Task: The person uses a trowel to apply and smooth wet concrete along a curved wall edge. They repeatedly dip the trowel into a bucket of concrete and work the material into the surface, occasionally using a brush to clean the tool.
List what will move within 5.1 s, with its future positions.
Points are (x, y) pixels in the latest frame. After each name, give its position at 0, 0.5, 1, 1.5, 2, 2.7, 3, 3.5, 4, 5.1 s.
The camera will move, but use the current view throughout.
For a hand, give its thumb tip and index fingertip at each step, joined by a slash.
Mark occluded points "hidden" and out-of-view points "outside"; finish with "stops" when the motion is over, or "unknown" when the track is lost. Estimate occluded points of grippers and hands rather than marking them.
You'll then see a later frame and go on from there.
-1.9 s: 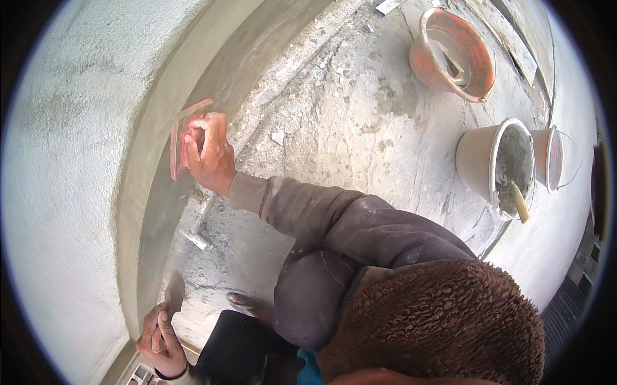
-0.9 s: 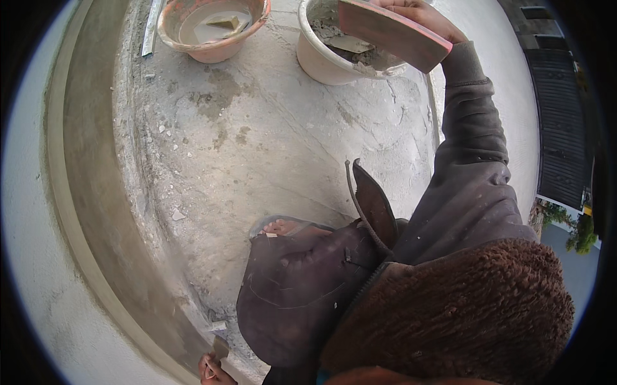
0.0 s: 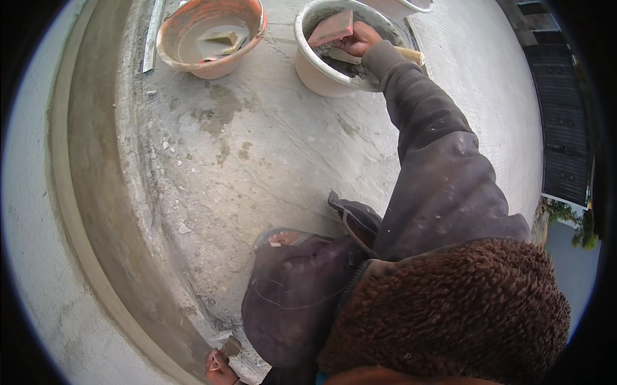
red plastering float: (333, 28) (332, 32) (143, 173) (92, 195) (94, 189) (138, 263) (195, 213) (372, 18) (363, 27) (100, 198)
paint brush with red-tipped handle: (227, 352) (229, 355) (234, 359) (255, 373) (249, 371) (248, 373) (244, 367) (239, 357) (241, 362) (259, 374)
left hand: (217, 354)/(219, 354) (220, 356)/(220, 355) (228, 361)/(230, 359) (248, 374)/(249, 373) (242, 372)/(244, 371) (240, 372)/(243, 372) (235, 371)/(238, 369) (227, 359)/(226, 354) (230, 361)/(229, 358) (249, 373)/(251, 372)
right hand: (334, 24)/(328, 21) (339, 27)/(329, 23) (152, 166)/(138, 136) (103, 193)/(88, 178) (106, 187)/(92, 173) (136, 251)/(122, 239) (183, 202)/(169, 192) (340, 46)/(342, 45) (334, 45)/(336, 45) (106, 194)/(91, 172)

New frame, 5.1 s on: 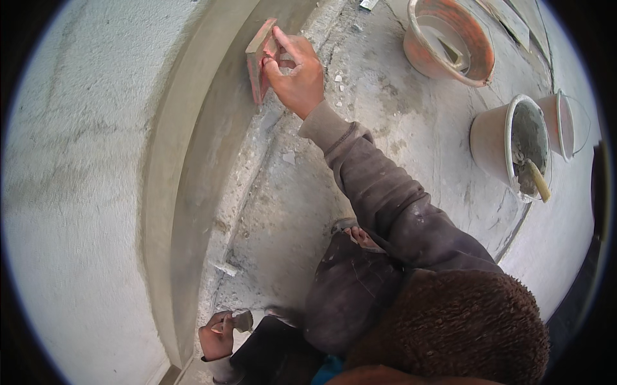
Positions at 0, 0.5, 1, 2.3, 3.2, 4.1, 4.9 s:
red plastering float: (259, 60) (248, 63) (256, 48) (259, 40) (457, 36) (378, 119) (185, 230)
paint brush with red-tipped handle: (235, 322) (234, 319) (231, 320) (231, 326) (231, 315) (261, 219) (228, 340)
left hand: (228, 316)/(229, 315) (226, 313)/(227, 312) (225, 315)/(225, 314) (223, 318)/(224, 316) (222, 309)/(223, 309) (291, 265)/(268, 253) (230, 358)/(226, 352)
right hand: (269, 62)/(275, 30) (259, 73)/(255, 46) (266, 37)/(271, 24) (278, 24)/(284, 16) (455, 23)/(454, 18) (395, 113)/(387, 77) (192, 226)/(188, 214)

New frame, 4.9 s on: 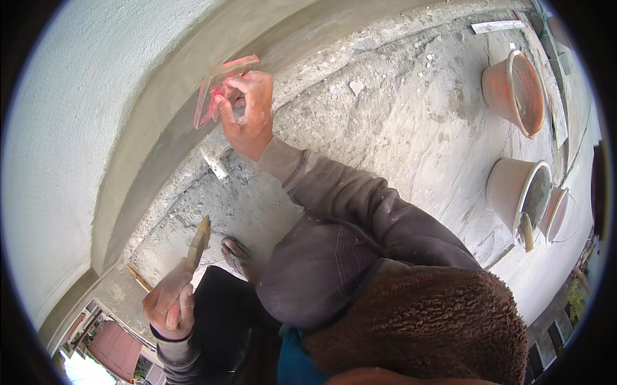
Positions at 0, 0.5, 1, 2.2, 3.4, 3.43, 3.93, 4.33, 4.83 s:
red plastering float: (218, 89) (198, 134) (210, 197) (172, 139) (171, 189) (167, 194) (202, 148) (204, 174) (245, 70)
paint brush with red-tipped handle: (193, 258) (174, 265) (137, 241) (145, 291) (161, 292) stops
left hand: (187, 286)/(183, 275) (170, 281)/(168, 273) (156, 266)/(142, 264) (140, 304)/(140, 293) (156, 303)/(155, 294) stops
right hand: (229, 88)/(237, 70) (207, 133)/(209, 115) (200, 172)/(201, 143) (189, 128)/(199, 113) (180, 169)/(178, 155) (172, 180)/(169, 167) (209, 135)/(208, 119) (211, 159)/(214, 128) (255, 79)/(253, 61)

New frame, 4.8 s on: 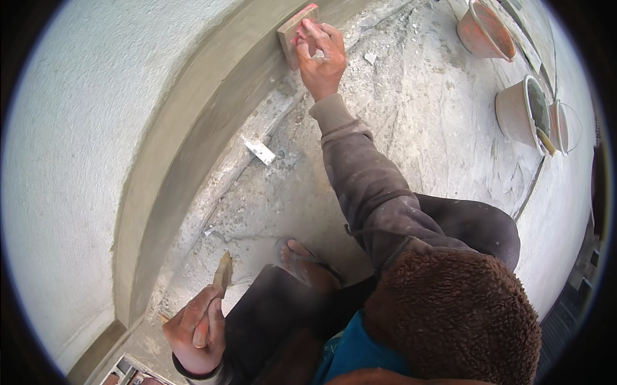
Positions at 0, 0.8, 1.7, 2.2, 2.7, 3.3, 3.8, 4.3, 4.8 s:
red plastering float: (296, 34) (238, 83) (290, 33) (311, 14) (311, 13) (277, 44) outside outside outside
paint brush with red-tipped handle: (218, 287) (212, 279) (204, 286) (203, 283) (206, 278) (205, 266) (207, 255) (285, 120) (349, 108)
left hand: (215, 302)/(210, 287) (205, 287)/(203, 275) (195, 293)/(196, 281) (194, 287)/(194, 278) (195, 282)/(195, 272) (191, 269)/(191, 259) (189, 262)/(192, 252) (284, 151)/(277, 125) (360, 149)/(357, 124)
right hand: (304, 43)/(304, 23) (250, 76)/(258, 65) (308, 19)/(315, 14) (330, 5)/outside outside (287, 37)/(295, 27) outside outside outside

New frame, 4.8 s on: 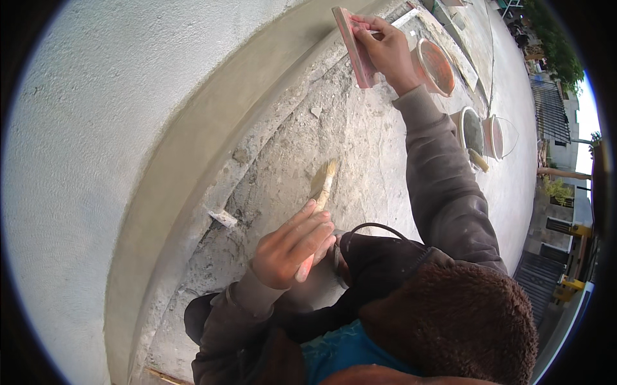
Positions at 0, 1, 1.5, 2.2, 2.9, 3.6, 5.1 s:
red plastering float: (354, 48) (219, 120) (204, 145) (181, 189) (188, 225) (294, 64) (456, 134)
paint brush with red-tipped handle: (319, 205) (289, 224) (287, 228) (291, 257) (290, 258) (267, 271) (290, 277)
left hand: (329, 236)/(329, 224) (302, 236)/(302, 228) (298, 241)/(297, 234) (296, 252)/(295, 245) (296, 253)/(294, 245) (276, 269)/(275, 267) (297, 271)/(292, 264)
right hand: (357, 26)/(350, 23) (225, 125)/(216, 120) (209, 154)/(199, 149) (190, 191)/(184, 186) (202, 228)/(184, 228) (306, 54)/(317, 47) (463, 137)/(462, 129)

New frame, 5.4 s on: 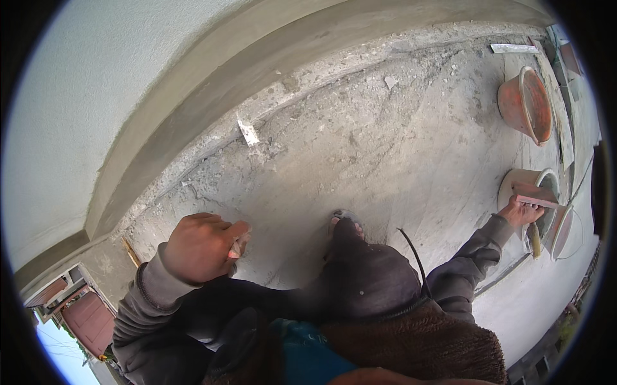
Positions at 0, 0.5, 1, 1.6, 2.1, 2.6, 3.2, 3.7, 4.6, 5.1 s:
red plastering float: (534, 195) (488, 262) (419, 337) (503, 122) (529, 125) (523, 125) (436, 184) (313, 243) (450, 298) (442, 339)
paint brush with red-tipped handle: (237, 246) (193, 260) (167, 257) (179, 211) (184, 202) (183, 216) (136, 237) (132, 249) (159, 231) (160, 225)
white bucket of mortar: (528, 202) (481, 212) (409, 268) (392, 258) stops
orange bucket of water: (525, 105) (525, 105) (525, 105) (525, 105) (525, 101) (515, 102) (434, 144) (337, 202) (318, 190) (318, 190)
wooden-handled steel trowel: (534, 237) (511, 234) (440, 288) hidden hidden hidden (416, 298) (416, 298) (416, 298) (430, 321)
left hand: (237, 245)/(237, 235) (191, 253)/(193, 245) (167, 249)/(167, 243) (181, 213)/(183, 208) (186, 203)/(186, 199) (188, 214)/(189, 206) (146, 256)/(145, 249) (140, 272)/(141, 262) (171, 233)/(170, 223) (170, 220)/(170, 210)
right hand: (531, 193)/(539, 194) (499, 267)/(501, 252) (426, 345)/(429, 330) (520, 127)/(515, 114) (541, 127)/(541, 118) (540, 126)/(537, 109) (463, 187)/(453, 167) (324, 242)/(317, 220) (460, 299)/(460, 290) (468, 318)/(462, 315)

